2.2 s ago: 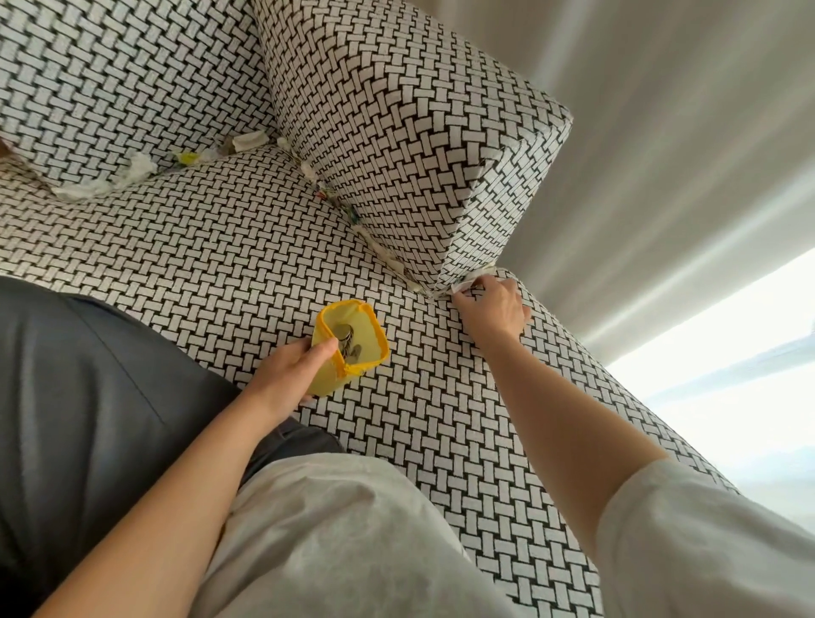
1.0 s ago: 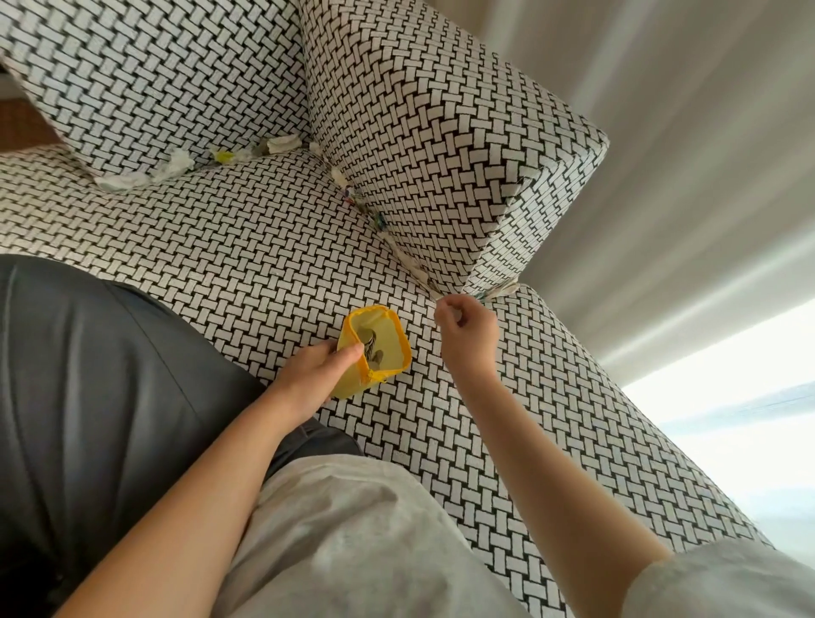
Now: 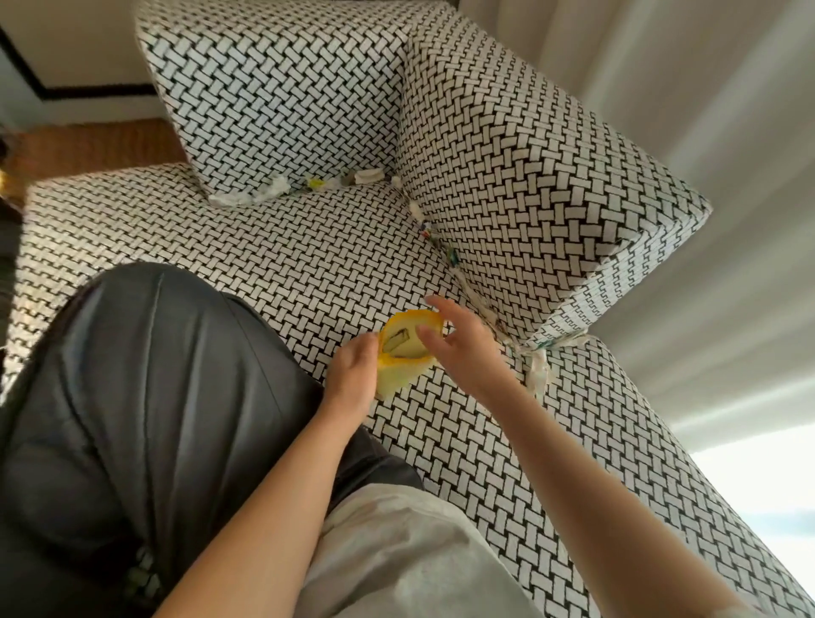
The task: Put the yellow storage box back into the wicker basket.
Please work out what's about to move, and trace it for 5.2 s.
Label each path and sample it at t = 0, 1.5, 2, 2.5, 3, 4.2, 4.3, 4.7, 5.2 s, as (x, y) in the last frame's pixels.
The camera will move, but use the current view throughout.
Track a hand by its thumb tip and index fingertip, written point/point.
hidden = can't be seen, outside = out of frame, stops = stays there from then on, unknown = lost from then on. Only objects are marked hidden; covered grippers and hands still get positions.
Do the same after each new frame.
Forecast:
yellow zip pouch: (406, 349) (185, 187) (158, 177) (124, 161) (95, 157) (47, 175) (70, 168) (94, 159) (107, 159)
left hand: (371, 324)/(389, 341) (65, 87)/(92, 153) (8, 29)/(73, 79) outside outside/(7, 44) (15, 172)/(32, 176) (29, 179)/(45, 187) (57, 162)/(64, 161) (93, 161)/(77, 160)
right hand: (417, 322)/(421, 296) (215, 108)/(232, 154) (9, 32)/(58, 80) outside/(23, 27) outside (17, 108)/(23, 125) (47, 119)/(38, 108) (108, 143)/(106, 130) (126, 158)/(133, 147)

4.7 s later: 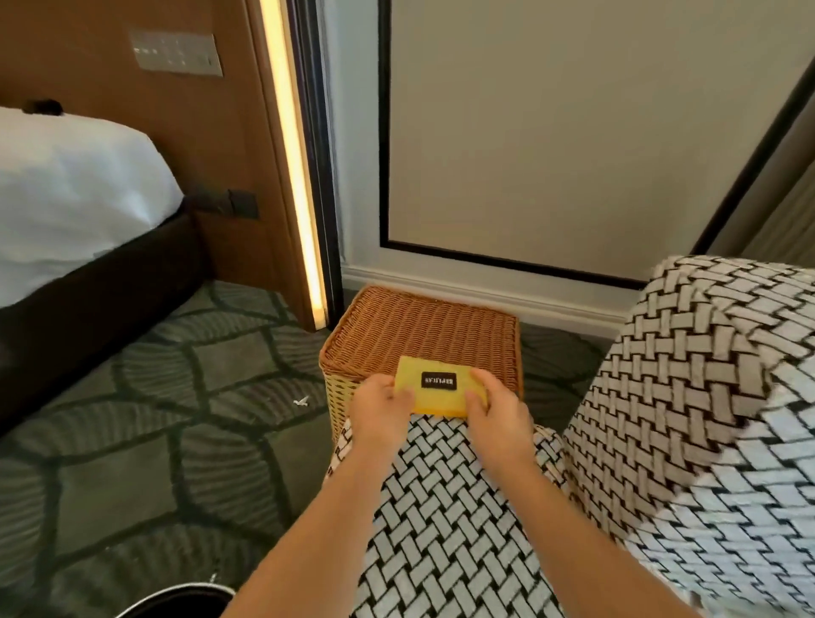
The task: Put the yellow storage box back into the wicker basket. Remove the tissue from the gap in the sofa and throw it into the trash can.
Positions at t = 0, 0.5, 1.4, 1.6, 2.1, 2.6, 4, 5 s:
yellow zip pouch: (438, 386) (428, 351) stops
left hand: (403, 390)/(411, 391) (419, 359)/(402, 347) outside/(466, 602) outside outside/(613, 588) (671, 589)/(595, 546) outside outside
right hand: (471, 384)/(472, 360) (453, 365)/(461, 349) outside/(524, 578) outside outside (733, 604)/(758, 592) outside outside

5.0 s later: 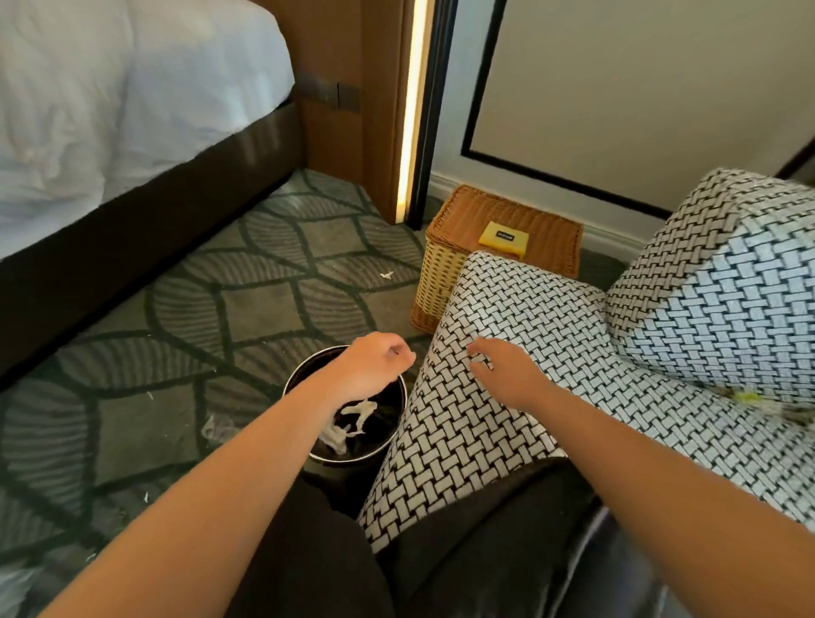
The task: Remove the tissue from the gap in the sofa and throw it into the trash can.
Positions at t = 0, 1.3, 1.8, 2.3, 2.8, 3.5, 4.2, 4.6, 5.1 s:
crumpled tissue with yellow scrap: (754, 400) (754, 400) (754, 400) (749, 399) (748, 400) (642, 409) (357, 369) (347, 393) (364, 411)
left hand: (414, 352)/(414, 362) (749, 421)/(724, 379) (737, 395)/(692, 396) (727, 382)/(714, 386) (716, 390)/(712, 397) (612, 379)/(605, 389) (323, 355)/(335, 370) (327, 374)/(332, 385) (387, 355)/(393, 361)
right hand: (470, 359)/(465, 344) (775, 429)/(808, 424) (754, 399)/(780, 425) (768, 403)/(766, 410) (768, 413)/(760, 413) (656, 418)/(659, 424) (369, 357)/(374, 361) (366, 373)/(363, 382) (398, 351)/(391, 356)

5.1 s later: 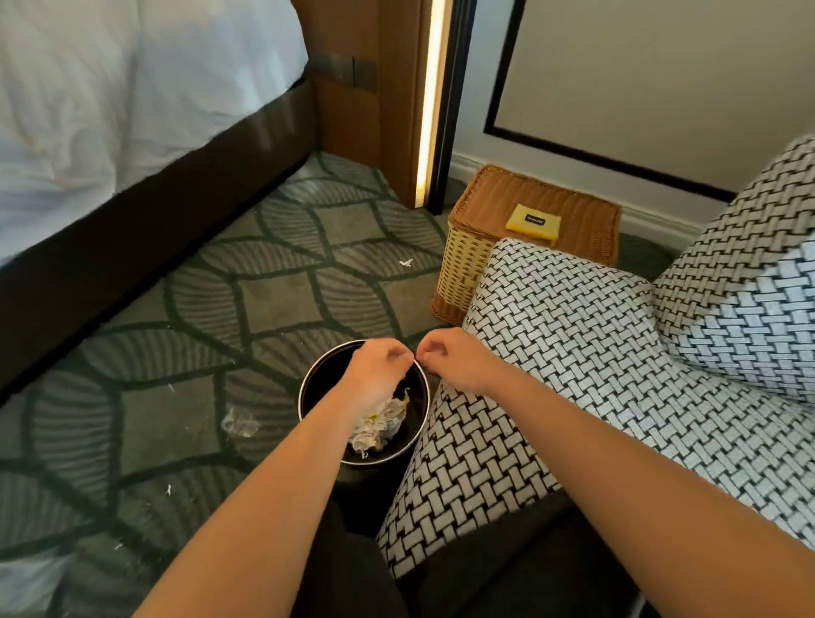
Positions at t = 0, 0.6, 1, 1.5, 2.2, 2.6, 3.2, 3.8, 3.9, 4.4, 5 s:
folded white tissue: outside outside outside outside outside outside outside outside outside (486, 376) (365, 386)
small beige tissue scrap: outside outside outside outside outside outside outside (814, 480) (773, 457) (449, 376) (337, 375)
left hand: (410, 355)/(416, 361) (789, 443)/(748, 428) outside outside outside outside outside (802, 459)/(799, 465) (762, 437)/(763, 446) (442, 359)/(442, 384) (343, 378)/(334, 399)
right hand: (421, 351)/(413, 357) (792, 469)/(772, 458) outside outside outside outside outside outside (813, 476)/(789, 469) (498, 385)/(492, 386) (382, 367)/(384, 373)

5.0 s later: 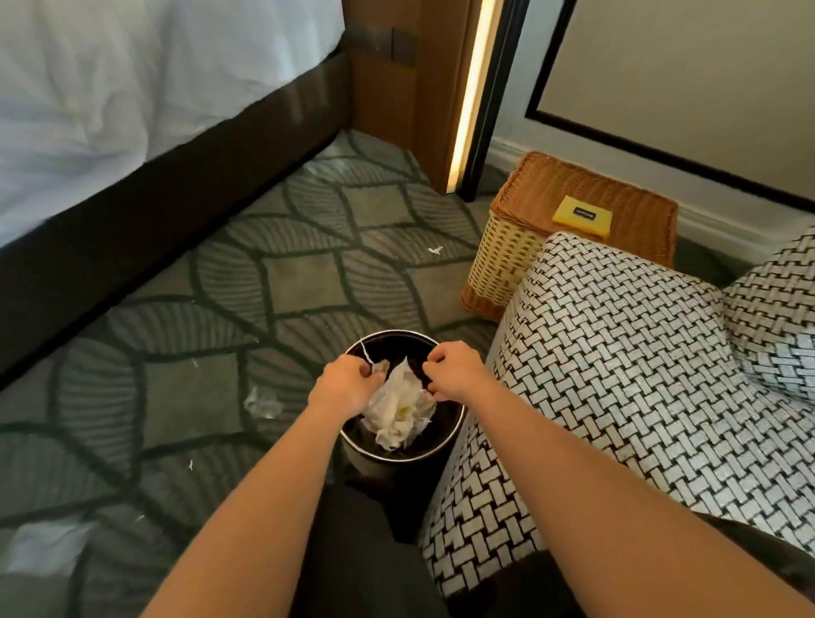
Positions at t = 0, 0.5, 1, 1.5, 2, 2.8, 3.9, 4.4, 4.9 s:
left hand: (381, 373)/(372, 394) (465, 375)/(464, 386) outside outside outside outside outside outside outside
right hand: (424, 364)/(424, 370) (505, 364)/(492, 365) outside outside outside outside outside outside outside

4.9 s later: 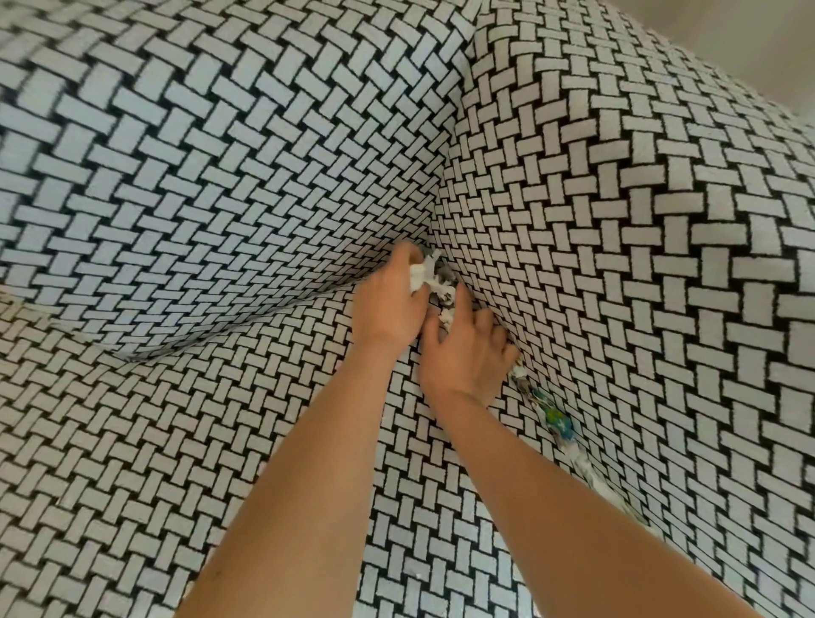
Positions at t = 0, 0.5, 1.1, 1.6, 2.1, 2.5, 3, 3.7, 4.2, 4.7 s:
torn crumpled white tissue: (429, 275) (441, 295) (405, 286) (417, 301) (409, 290) (383, 285) (333, 382) (278, 491) outside outside
left hand: (420, 278)/(417, 254) (437, 291)/(441, 271) (389, 269)/(388, 266) (413, 286)/(419, 279) (391, 289)/(394, 281) (380, 282)/(365, 286) (331, 385)/(331, 394) (274, 482)/(264, 502) outside outside
right hand: (438, 309)/(461, 284) (447, 315)/(460, 299) (425, 303)/(454, 293) (422, 300)/(450, 297) (418, 300)/(433, 302) (414, 296)/(441, 274) (420, 296)/(455, 287) (403, 386)/(390, 374) outside outside

